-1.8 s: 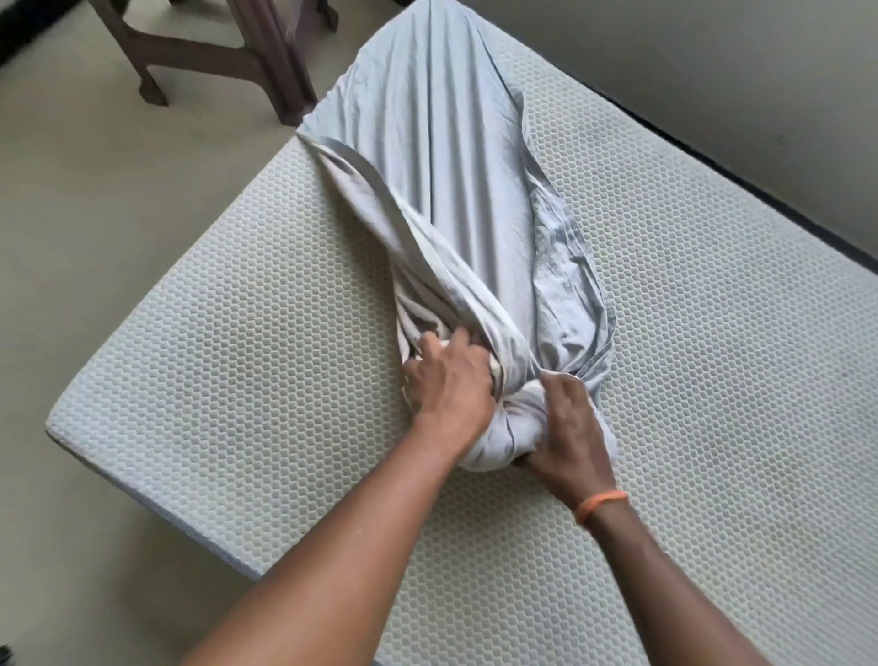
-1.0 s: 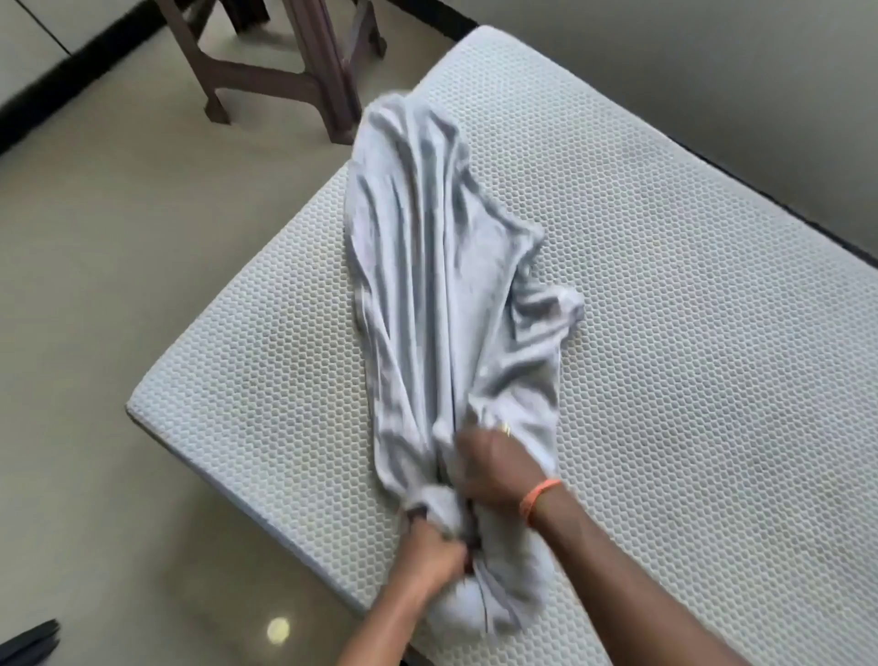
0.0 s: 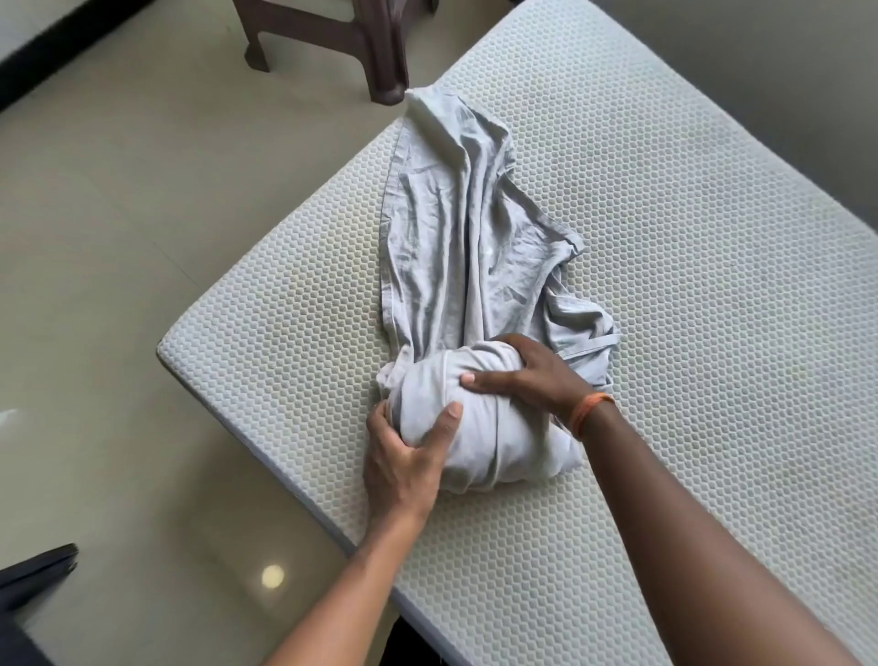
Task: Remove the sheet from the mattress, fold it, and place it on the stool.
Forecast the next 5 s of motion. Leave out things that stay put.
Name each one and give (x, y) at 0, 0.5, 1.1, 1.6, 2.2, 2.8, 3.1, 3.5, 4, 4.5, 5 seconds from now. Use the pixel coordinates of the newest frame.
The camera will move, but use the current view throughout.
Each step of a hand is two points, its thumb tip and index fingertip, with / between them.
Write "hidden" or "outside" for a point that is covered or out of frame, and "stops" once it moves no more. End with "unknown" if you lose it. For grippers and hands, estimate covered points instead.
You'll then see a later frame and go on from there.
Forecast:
light grey sheet: (480, 336) (471, 300) (496, 368) (489, 359) (517, 402) hidden hidden hidden hidden hidden outside
left hand: (467, 410)/(402, 391) (477, 318)/(404, 279) (477, 382)/(495, 422) (469, 288)/(407, 254) (529, 381)/(501, 334) unknown
right hand: (466, 375)/(484, 353) (534, 302)/(595, 313) (555, 296)/(541, 306) (478, 334)/(552, 306) (514, 401)/(523, 341) unknown

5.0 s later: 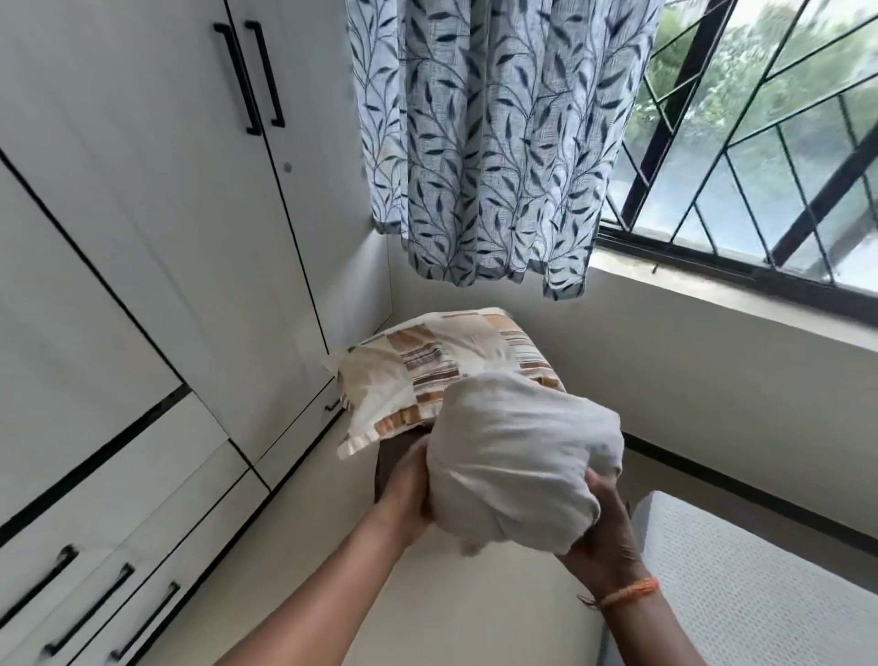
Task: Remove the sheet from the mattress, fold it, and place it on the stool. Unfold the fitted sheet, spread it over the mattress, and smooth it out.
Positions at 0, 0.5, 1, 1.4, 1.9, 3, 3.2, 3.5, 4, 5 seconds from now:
light grey sheet: (521, 460) (500, 358) (479, 304) (460, 324) (484, 318) (460, 339) (458, 343) (461, 347) (460, 342) (472, 349)
pink floral sheet: (485, 429) (485, 429) (485, 429) (485, 429) (485, 429) (485, 429) (485, 429) (473, 429) (488, 410) (399, 348)
left hand: (443, 425)/(460, 433) (484, 347)/(470, 359) (480, 317)/(467, 306) (474, 349)/(449, 334) (492, 349)/(446, 341) (466, 388)/(437, 394) (457, 392)/(448, 404) (477, 423)/(469, 438) (466, 411)/(469, 414) (361, 341)/(365, 344)
right hand: (577, 475)/(534, 445) (505, 411)/(510, 349) (487, 353)/(485, 306) (475, 373)/(468, 344) (512, 374)/(500, 337) (476, 414)/(472, 355) (475, 429)/(448, 381) (474, 424)/(453, 383) (485, 373)/(453, 368) (492, 415)/(449, 397)

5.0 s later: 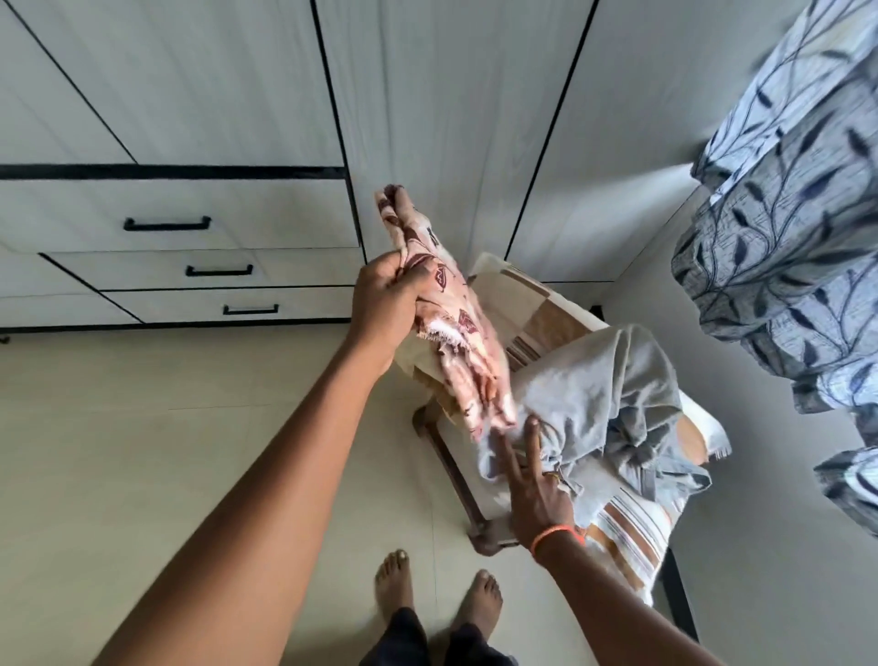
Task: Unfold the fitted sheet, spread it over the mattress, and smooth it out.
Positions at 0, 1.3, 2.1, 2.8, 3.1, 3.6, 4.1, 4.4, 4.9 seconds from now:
pink floral sheet: (453, 319) outside hidden hidden hidden hidden hidden hidden hidden

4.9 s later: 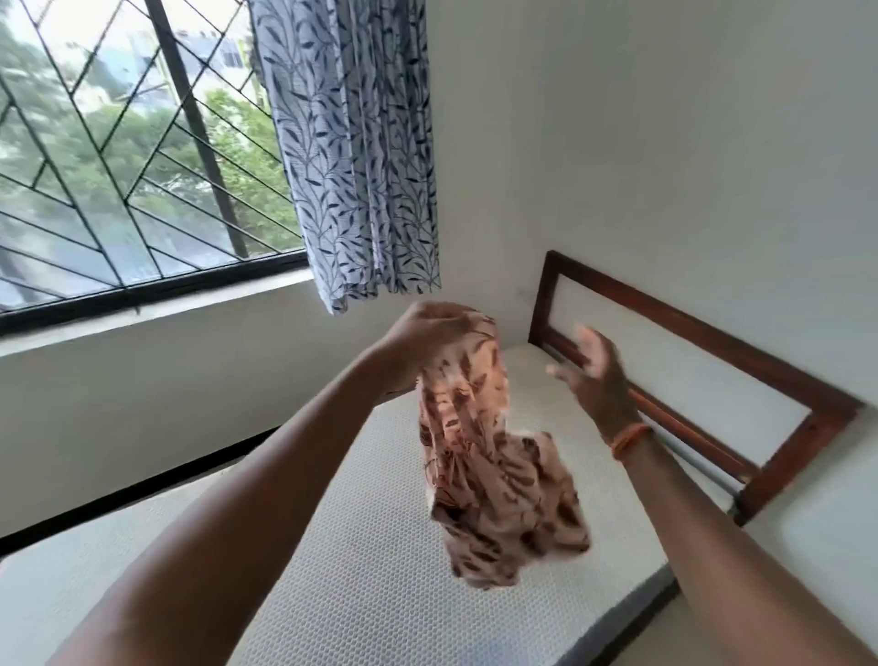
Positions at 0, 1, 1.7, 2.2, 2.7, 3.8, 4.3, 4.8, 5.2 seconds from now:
pink floral sheet: (487, 467) (457, 470) (478, 469) (483, 467) (501, 459) (492, 434) (474, 444) (483, 437) (472, 441)
left hand: (474, 323)/(483, 328) (265, 369)/(285, 369) (481, 417)/(466, 415) (500, 278)/(489, 283) (457, 422)/(456, 436) (386, 410)/(373, 419) (463, 334)/(463, 324) (352, 290)/(360, 297) (453, 300)/(444, 321)
right hand: (549, 374)/(570, 340) (521, 382)/(544, 349) (450, 312)/(443, 296) (461, 363)/(476, 288) (538, 266)/(539, 277) (587, 284)/(601, 286) (543, 317)/(546, 323) (586, 331)/(591, 328) (561, 335)/(549, 337)

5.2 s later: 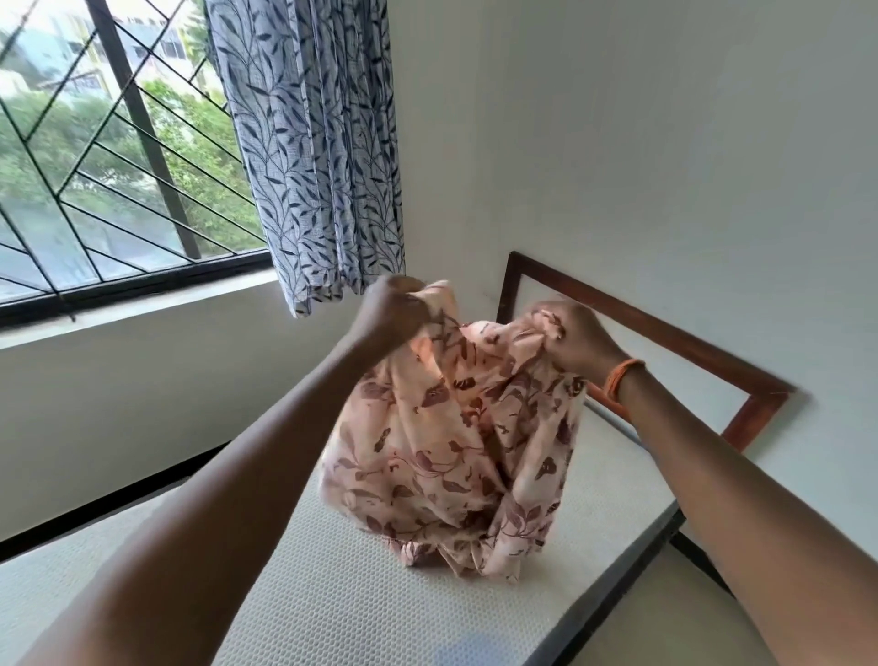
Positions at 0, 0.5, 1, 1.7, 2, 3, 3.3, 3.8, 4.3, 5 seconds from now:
pink floral sheet: (456, 439) (472, 445) (475, 465) (492, 473) (478, 451) (477, 497) (502, 478) (497, 454) (501, 442) (482, 466)
left hand: (433, 298)/(425, 320) (414, 408)/(404, 393) (497, 335)/(502, 334) (478, 332)/(484, 350) (464, 393)/(454, 372) (509, 325)/(500, 326) (504, 426)/(501, 427) (504, 320)/(508, 330) (425, 406)/(422, 417) (438, 383)/(429, 367)
right hand: (538, 332)/(527, 334) (586, 288)/(559, 275) (492, 372)/(471, 320) (523, 376)/(507, 351) (545, 323)/(525, 303) (486, 328)/(492, 299) (554, 276)/(541, 254) (505, 391)/(514, 304) (616, 254)/(605, 273) (579, 313)/(575, 314)

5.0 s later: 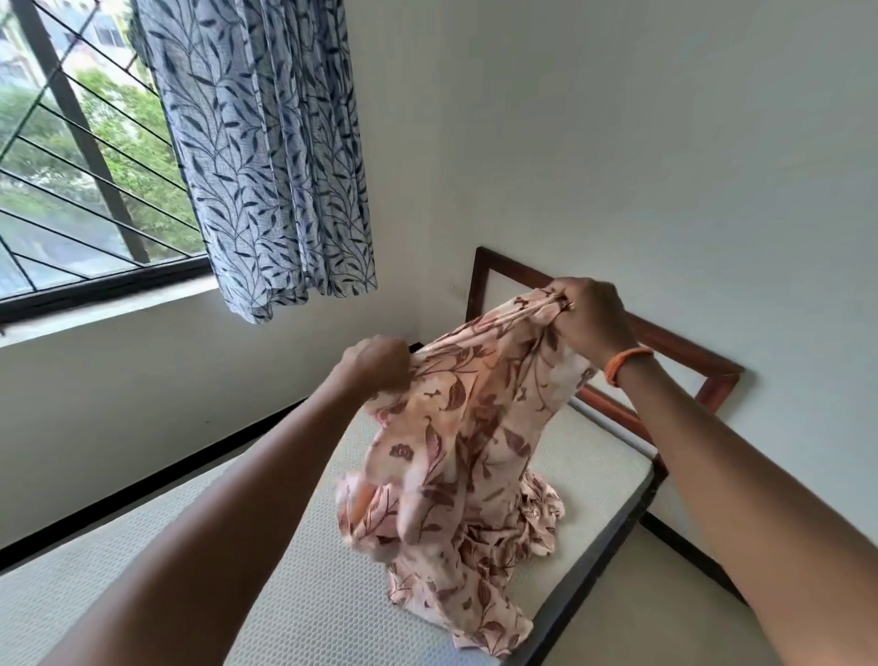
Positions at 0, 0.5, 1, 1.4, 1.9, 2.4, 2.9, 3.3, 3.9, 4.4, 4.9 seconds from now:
pink floral sheet: (460, 467) (472, 455) (463, 558) (458, 599) (443, 629) (560, 369) (479, 454) (434, 510) (235, 636) (268, 617) (268, 617)
left hand: (411, 385)/(401, 368) (399, 309)/(430, 318) (417, 502)/(422, 503) (434, 531)/(447, 491) (452, 535)/(456, 536) (505, 355)/(511, 343) (345, 435)/(334, 438) (191, 550)/(191, 546) outside outside (424, 661)/(405, 618)
right hand: (549, 308)/(545, 309) (533, 304)/(524, 319) (512, 534)/(510, 519) (520, 546)/(507, 495) (490, 561)/(487, 564) (600, 395)/(610, 385) (498, 548)/(500, 526) (392, 656)/(401, 633) outside outside (516, 657)/(524, 664)

